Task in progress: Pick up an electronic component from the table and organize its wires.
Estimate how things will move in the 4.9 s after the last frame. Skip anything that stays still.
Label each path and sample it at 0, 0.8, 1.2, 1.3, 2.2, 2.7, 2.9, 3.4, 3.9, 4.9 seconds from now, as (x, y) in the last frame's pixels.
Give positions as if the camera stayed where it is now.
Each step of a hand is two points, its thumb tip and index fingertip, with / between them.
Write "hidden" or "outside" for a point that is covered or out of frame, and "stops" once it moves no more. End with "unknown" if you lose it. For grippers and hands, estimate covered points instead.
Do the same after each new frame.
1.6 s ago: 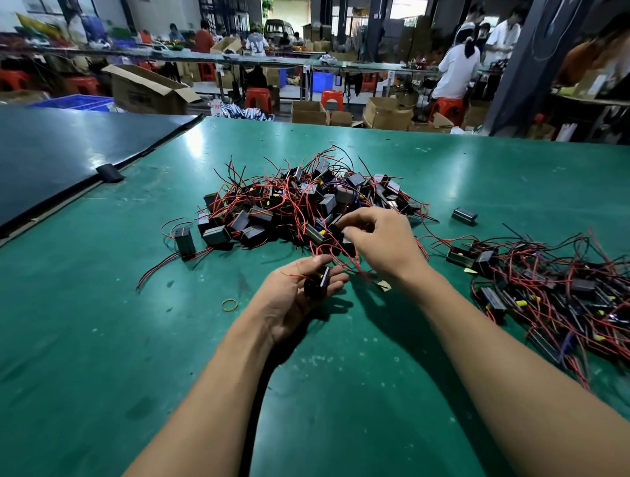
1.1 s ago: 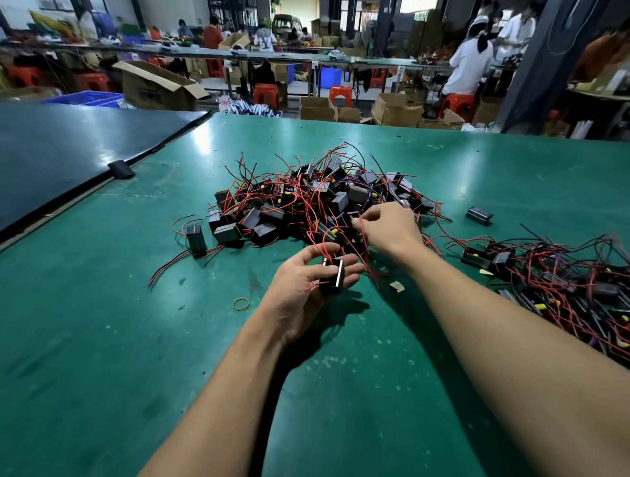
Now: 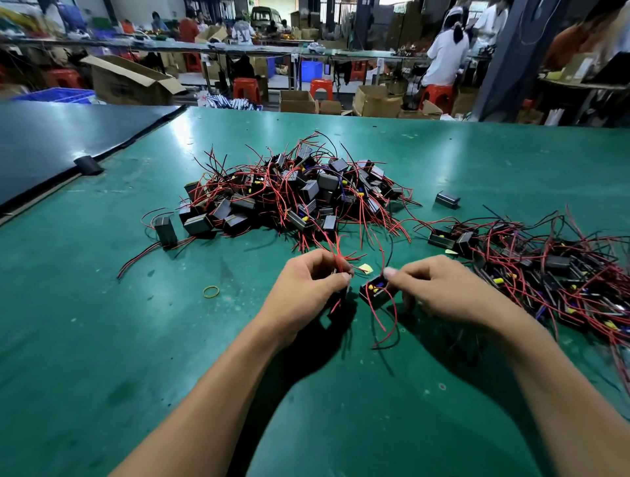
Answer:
black component with red and black wires: (337, 295) (334, 298) (333, 296) (329, 293) (329, 287) (327, 285) (326, 286) (326, 286) (315, 269) (327, 276)
black component with red and black wires: (377, 291) (381, 298) (387, 304) (389, 313) (393, 291) (403, 281) (402, 295) (399, 283) (392, 285) (389, 292)
left hand: (346, 280)/(350, 276) (327, 282)/(316, 279) (337, 298)/(353, 286) (343, 292)/(349, 279) (338, 285)/(340, 278) (342, 281)/(338, 280) (333, 280)/(336, 276) (337, 283)/(344, 273) (339, 263)/(339, 263) (356, 268)/(359, 261)
right hand: (383, 269)/(393, 297) (382, 285)/(379, 274) (378, 282)/(376, 286) (369, 299)/(375, 296) (361, 285)/(358, 275) (370, 269)/(372, 274) (378, 263)/(376, 269) (369, 271)/(364, 274) (366, 278)/(362, 280) (362, 278)/(357, 285)

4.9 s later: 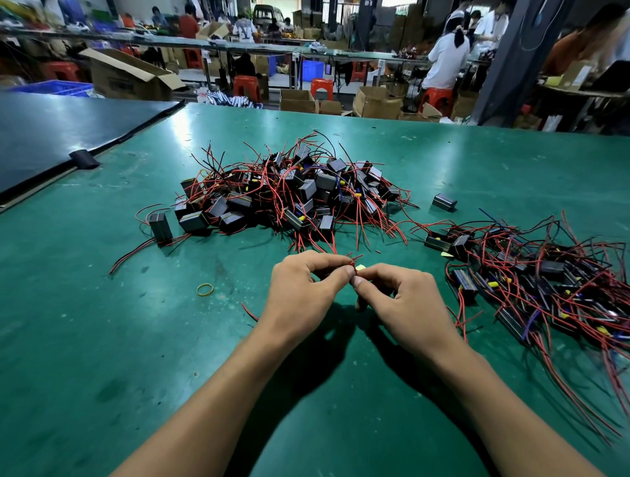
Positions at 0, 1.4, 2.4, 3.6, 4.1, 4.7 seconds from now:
black component with red and black wires: (320, 275) (331, 281) stops
black component with red and black wires: (382, 292) (392, 313) (393, 313) (388, 317) (387, 315) (387, 311)
right hand: (355, 278)/(350, 285) (361, 280)/(360, 261) (366, 264)/(364, 284) (361, 282)/(356, 265) (361, 273)/(363, 286) (357, 281)/(355, 271)

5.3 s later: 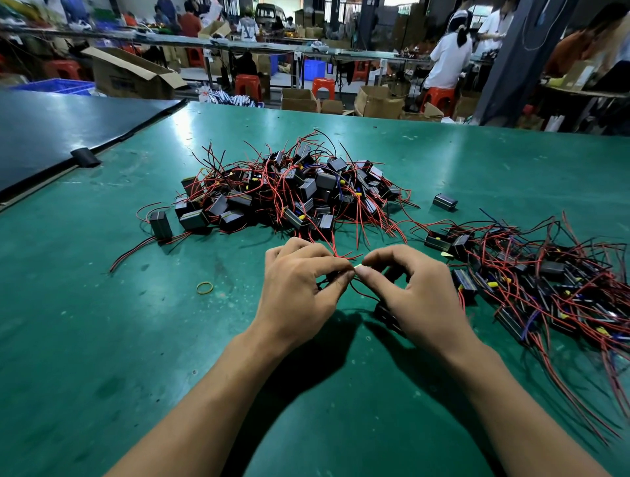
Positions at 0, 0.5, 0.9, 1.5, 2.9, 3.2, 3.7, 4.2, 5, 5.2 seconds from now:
black component with red and black wires: (326, 280) (325, 281) (324, 280) (327, 284) (316, 307) (320, 308) (324, 304) (322, 300) (327, 301) (327, 300)
left hand: (356, 271)/(355, 268) (356, 270)/(356, 266) (355, 270)/(354, 266) (358, 274)/(357, 271) (294, 279)/(310, 275) (323, 319)/(333, 310) (333, 287)/(330, 279) (334, 280)/(327, 280) (337, 278)/(336, 277) (339, 275)/(340, 273)
right hand: (360, 269)/(363, 268) (358, 272)/(359, 274) (364, 276)/(356, 280) (360, 271)/(361, 284) (365, 275)/(363, 277) (380, 265)/(374, 262) (375, 259)/(375, 265) (353, 289)/(354, 290) (359, 277)/(358, 280) (357, 279)/(356, 281)

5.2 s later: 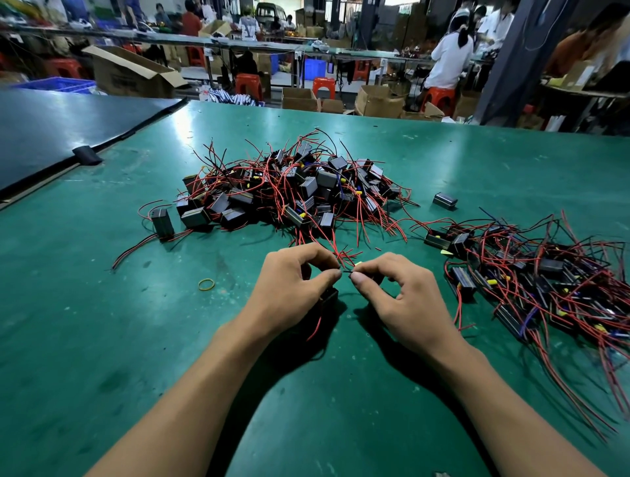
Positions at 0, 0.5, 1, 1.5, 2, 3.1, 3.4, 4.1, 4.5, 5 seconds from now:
left hand: (339, 272)/(339, 270) (344, 266)/(347, 263) (346, 267)/(346, 264) (344, 262)/(347, 259) (348, 273)/(349, 268) (348, 275)/(349, 270) (349, 277)/(350, 273) (351, 274)/(354, 273) stops
right hand: (356, 276)/(355, 278) (354, 268)/(353, 279) (351, 270)/(350, 283) (353, 266)/(351, 253) (351, 263)/(355, 274) (354, 277)/(350, 265) (352, 276)/(353, 271) (356, 270)/(359, 283) (358, 278)/(355, 270) (358, 270)/(363, 281)

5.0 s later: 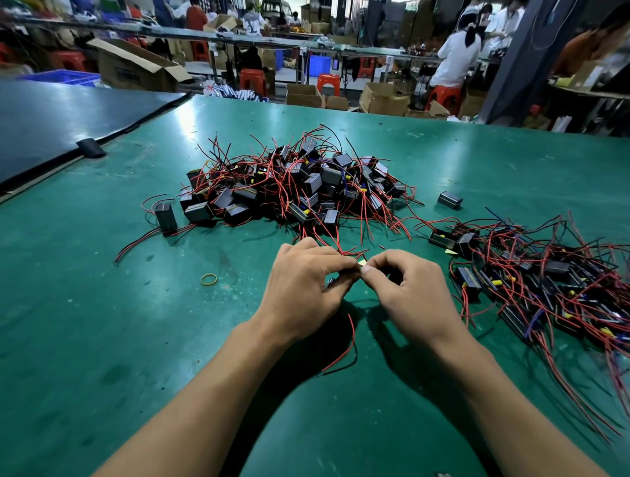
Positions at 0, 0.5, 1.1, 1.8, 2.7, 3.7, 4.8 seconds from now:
left hand: (359, 271)/(360, 270) (352, 271)/(355, 264) (354, 270)/(357, 270) (353, 270)/(355, 269) (356, 272)/(355, 271) (353, 270)/(355, 268) (344, 267)/(347, 249)
right hand: (362, 267)/(367, 278) (365, 276)/(354, 263) (358, 269)/(360, 278) (361, 274)/(362, 268) (359, 276)/(362, 280) (362, 278)/(356, 268) (410, 244)/(417, 251)

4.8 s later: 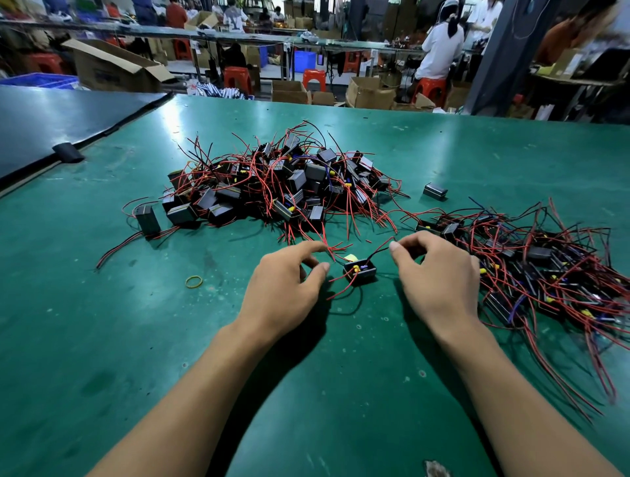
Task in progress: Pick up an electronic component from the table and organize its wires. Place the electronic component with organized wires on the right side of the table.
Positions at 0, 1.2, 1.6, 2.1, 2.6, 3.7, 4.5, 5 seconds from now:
black component with red and black wires: (360, 271) hidden (455, 287) (455, 287) (455, 287) hidden hidden hidden
black box component with red wires: (316, 213) (316, 213) (316, 213) (316, 213) (317, 213) (276, 253) (293, 255) (265, 231)
black component with long red wires: hidden hidden hidden hidden hidden hidden (352, 242) (390, 282)
left hand: (329, 264)/(332, 245) (336, 282)/(347, 282) (337, 283)/(350, 280) (336, 281)/(345, 280) (311, 259)/(323, 254) (280, 241)/(284, 243) (292, 254)/(297, 252) (258, 228)/(258, 226)
right hand: (394, 237)/(401, 244) (404, 250)/(405, 251) (359, 253)/(361, 250) (387, 244)/(391, 245) (320, 209)/(328, 227) (290, 250)/(296, 232) (348, 233)/(343, 232) (386, 272)/(378, 269)

